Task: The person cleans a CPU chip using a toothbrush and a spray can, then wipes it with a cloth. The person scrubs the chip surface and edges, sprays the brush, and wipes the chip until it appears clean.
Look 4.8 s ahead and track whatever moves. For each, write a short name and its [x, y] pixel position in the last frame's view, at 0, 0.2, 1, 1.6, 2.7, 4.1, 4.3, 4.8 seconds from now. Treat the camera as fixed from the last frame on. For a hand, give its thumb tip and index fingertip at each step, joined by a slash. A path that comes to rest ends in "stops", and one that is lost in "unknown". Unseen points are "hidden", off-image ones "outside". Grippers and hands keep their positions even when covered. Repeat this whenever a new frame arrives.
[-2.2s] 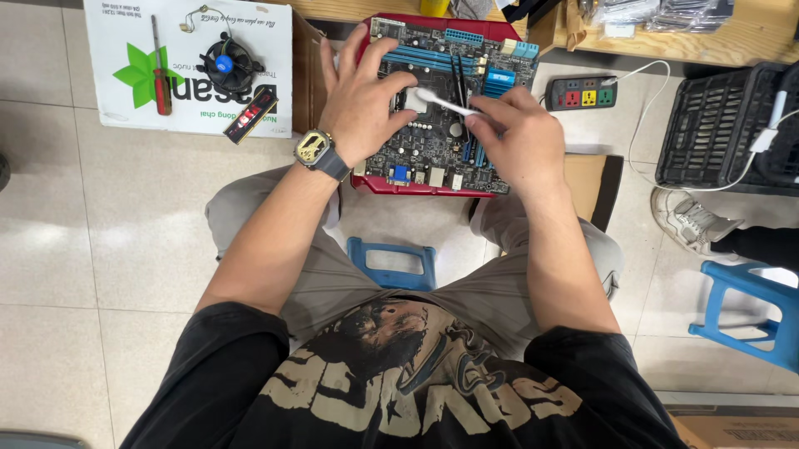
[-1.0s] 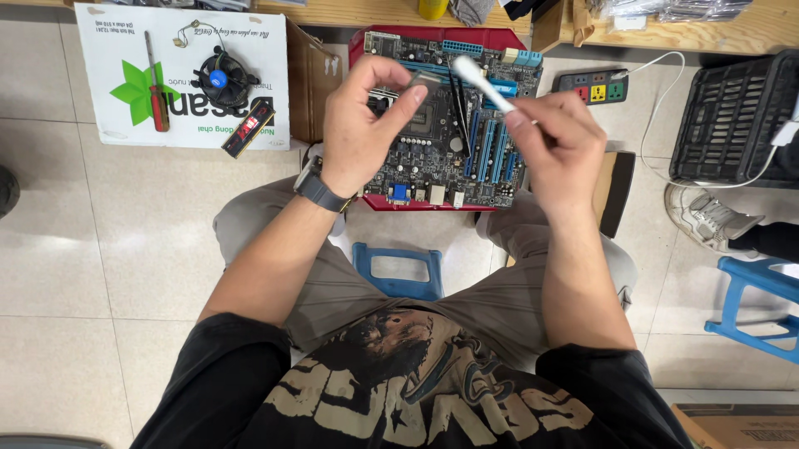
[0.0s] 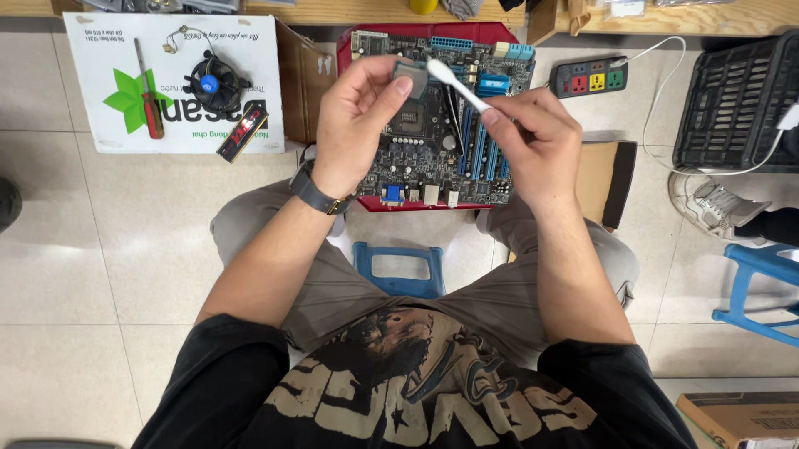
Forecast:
right hand: [489, 112]/[487, 99] [485, 113]/[484, 101] [488, 113]/[483, 105] [492, 115]/[486, 109] [489, 126]/[484, 120] [501, 119]/[500, 118] [490, 121]/[490, 109] [490, 117]/[488, 110]

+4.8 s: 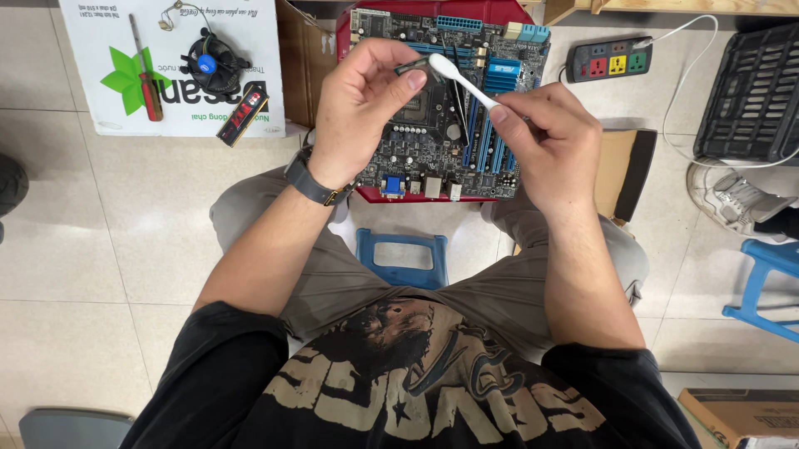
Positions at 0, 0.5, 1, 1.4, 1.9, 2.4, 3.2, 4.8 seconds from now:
square CPU chip: [413, 66] [417, 58] [421, 59] [422, 59] [419, 57] [413, 64] [432, 108] [446, 137]
white toothbrush: [488, 102] [493, 100] [487, 102] [497, 93] [499, 90] [497, 89] [564, 55] [630, 59]
left hand: [421, 78]/[416, 61] [417, 72]/[402, 60] [416, 76]/[400, 67] [414, 75]/[398, 69] [413, 73]/[393, 63] [411, 74]/[406, 51] [415, 103]/[414, 86] unknown
right hand: [498, 107]/[496, 99] [503, 105]/[503, 95] [496, 107]/[496, 95] [508, 99]/[509, 92] [508, 97]/[514, 86] [505, 96]/[509, 85] [576, 68]/[568, 63] [555, 100]/[627, 20]

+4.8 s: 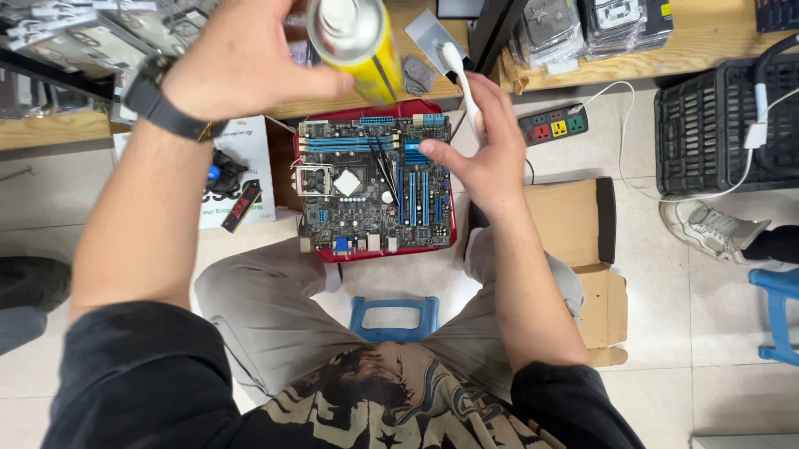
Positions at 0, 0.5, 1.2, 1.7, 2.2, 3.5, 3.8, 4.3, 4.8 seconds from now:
white toothbrush: [471, 106] [418, 189] [389, 166] [379, 187] stops
yellow spray can: hidden [347, 159] [325, 241] [325, 233] [337, 231] [342, 223] stops
right hand: [424, 144]/[462, 80] [376, 218]/[412, 157] [395, 182]/[390, 186] [387, 186]/[378, 204] stops

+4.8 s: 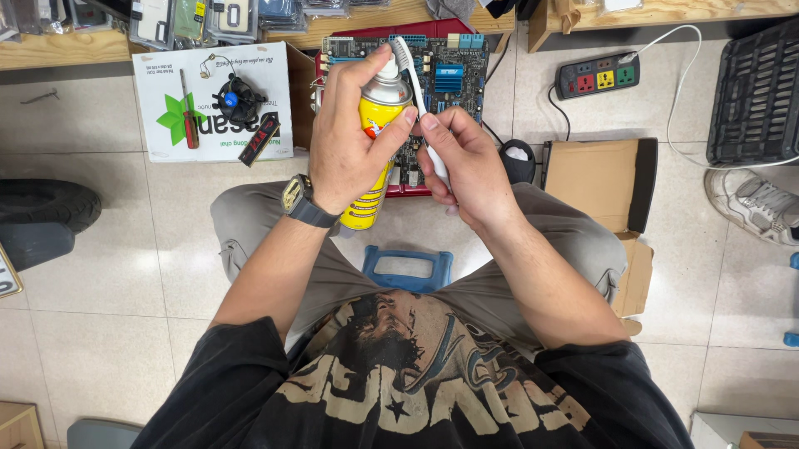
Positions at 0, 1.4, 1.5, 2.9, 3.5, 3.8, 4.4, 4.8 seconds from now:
square CPU chip: hidden [375, 94] [375, 94] [375, 94] [366, 103] [364, 103] [365, 84] [355, 57]
white toothbrush: [423, 116] [612, 33] [612, 23] [567, 24] [483, 72] [441, 84] [451, 65] [430, 84]
yellow spray can: [376, 146] hidden hidden outside outside stops
right hand: [426, 119]/[420, 134] [629, 25]/[595, 42] [624, 20]/[590, 39] [573, 24]/[553, 46] [442, 102]/[444, 98] [417, 102]/[433, 112] [434, 67]/[440, 77] [435, 85]/[428, 84]

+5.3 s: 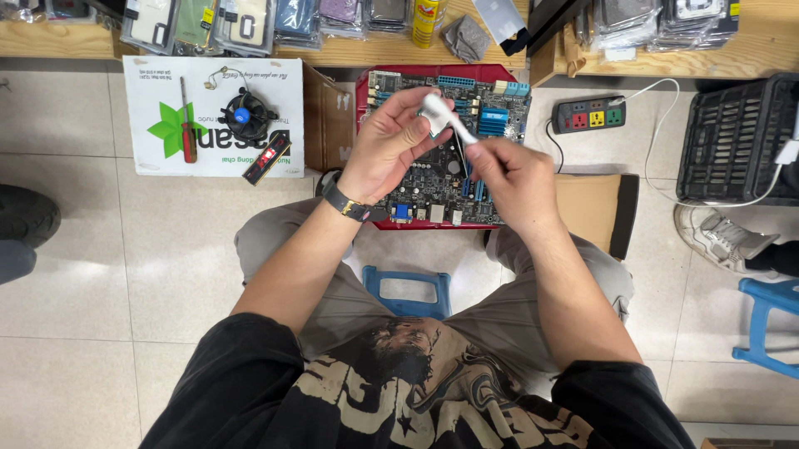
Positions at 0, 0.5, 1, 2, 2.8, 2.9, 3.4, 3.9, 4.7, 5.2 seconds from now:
square CPU chip: [433, 121] [437, 120] [428, 108] [428, 109] [421, 110] [424, 109] [431, 115] [436, 122] [429, 134] [426, 115]
white toothbrush: [471, 141] [469, 147] [479, 141] [494, 124] [498, 126] [506, 124] [483, 140] [480, 141] [485, 153] [501, 138]
left hand: [428, 119]/[433, 90] [431, 122]/[437, 89] [415, 119]/[426, 83] [431, 120]/[430, 98] [430, 120]/[433, 105] [432, 121]/[435, 105] [438, 127]/[441, 114] [444, 131]/[446, 121] [440, 148]/[430, 152] [427, 129]/[425, 111]
right hand: [475, 144]/[469, 153] [475, 147]/[471, 160] [481, 149]/[479, 164] [490, 137]/[490, 142] [499, 132]/[500, 138] [506, 133]/[505, 138] [487, 143]/[485, 150] [484, 147]/[481, 160] [488, 160]/[487, 170] [504, 144]/[504, 164]

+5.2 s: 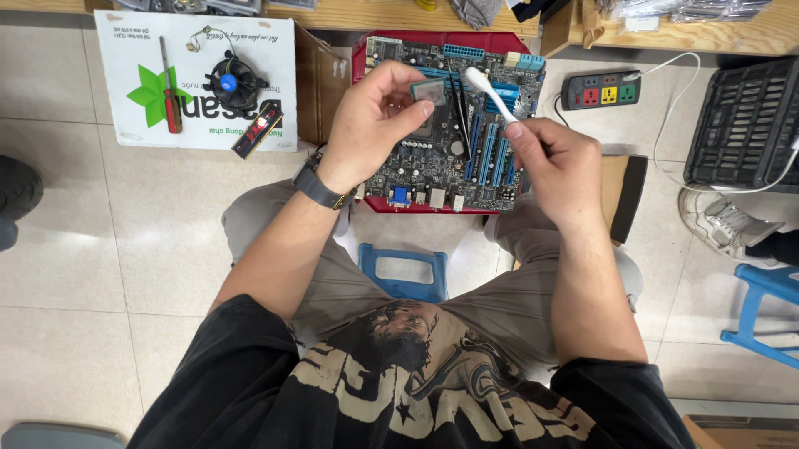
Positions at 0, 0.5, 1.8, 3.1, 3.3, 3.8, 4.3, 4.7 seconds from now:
square CPU chip: [428, 94] [439, 104] [426, 97] [441, 93] [449, 99] [452, 104] [456, 113] [446, 110]
white toothbrush: [509, 118] [488, 123] [480, 128] [493, 122] [494, 120] [490, 126] [496, 132] [493, 143]
left hand: [429, 107]/[426, 87] [441, 117]/[435, 108] [426, 101]/[426, 97] [443, 114]/[446, 66] [447, 119]/[450, 69] [449, 122]/[457, 72] [452, 133]/[464, 79] [446, 130]/[459, 75]
right hand: [512, 125]/[511, 147] [492, 132]/[495, 138] [489, 132]/[489, 145] [494, 132]/[486, 141] [494, 129]/[490, 144] [494, 137]/[490, 150] [499, 144]/[495, 156] [499, 147]/[496, 158]

